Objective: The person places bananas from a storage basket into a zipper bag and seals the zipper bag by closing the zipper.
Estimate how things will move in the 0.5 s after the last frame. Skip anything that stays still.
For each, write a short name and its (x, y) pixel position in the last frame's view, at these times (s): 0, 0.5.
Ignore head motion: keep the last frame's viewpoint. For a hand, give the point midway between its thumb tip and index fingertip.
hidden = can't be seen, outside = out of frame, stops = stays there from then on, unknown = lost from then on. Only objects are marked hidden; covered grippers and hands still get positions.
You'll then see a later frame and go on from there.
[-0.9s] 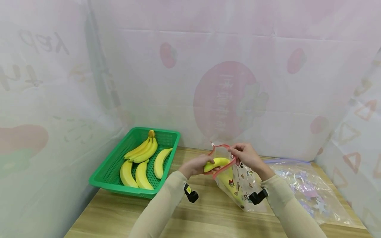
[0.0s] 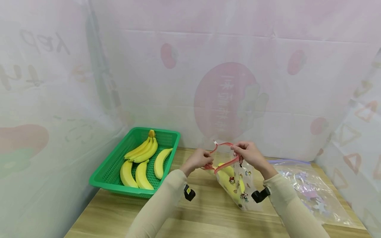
left hand: (208, 160) (188, 140)

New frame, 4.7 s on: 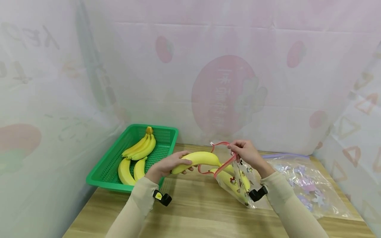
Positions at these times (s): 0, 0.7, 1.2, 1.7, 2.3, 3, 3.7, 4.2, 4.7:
yellow banana: (198, 159) (208, 163) (218, 167) (226, 173) (229, 175) (228, 174) (229, 171) (230, 173) (224, 181)
cartoon-print bag with red zipper: (235, 175) (235, 176) (233, 175) (234, 175) (236, 174) (235, 173) (235, 173) (236, 172) (228, 173)
left hand: (190, 159) (200, 164) (208, 165) (215, 170) (216, 172) (204, 165) (209, 166) (212, 158) (204, 148)
right hand: (223, 147) (222, 148) (220, 147) (220, 146) (221, 145) (221, 145) (223, 141) (226, 139) (230, 143)

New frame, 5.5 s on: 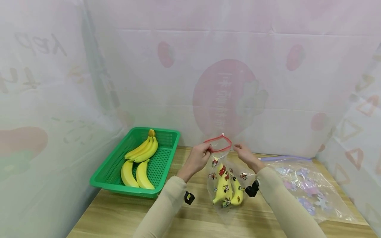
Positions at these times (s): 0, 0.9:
right hand: (228, 145) (222, 136)

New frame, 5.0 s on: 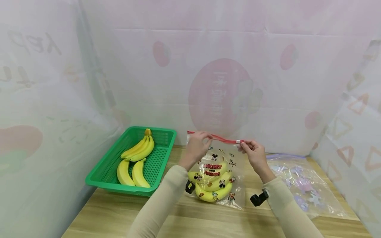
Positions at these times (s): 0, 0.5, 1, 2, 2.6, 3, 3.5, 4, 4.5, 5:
left hand: (207, 139) (226, 144) (228, 147) (229, 150) (226, 150) (222, 151) (218, 150) (214, 148) (209, 148) (204, 148)
right hand: (236, 142) (234, 145) (232, 147) (232, 149) (235, 149) (237, 149) (238, 148) (241, 147) stops

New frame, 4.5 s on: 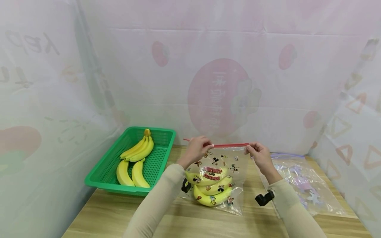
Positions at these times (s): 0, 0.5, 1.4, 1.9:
left hand: (209, 148) (203, 147) (195, 146) (189, 144)

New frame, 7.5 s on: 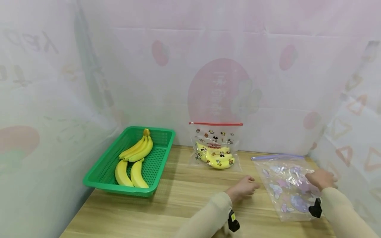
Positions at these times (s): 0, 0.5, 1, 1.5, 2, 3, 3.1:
clear bag with purple zipper: hidden (284, 183) (277, 185) (271, 186) (267, 188) (244, 192) (243, 193)
left hand: (252, 184) (256, 186) (254, 187) (245, 185) (241, 182) (214, 163) (211, 159)

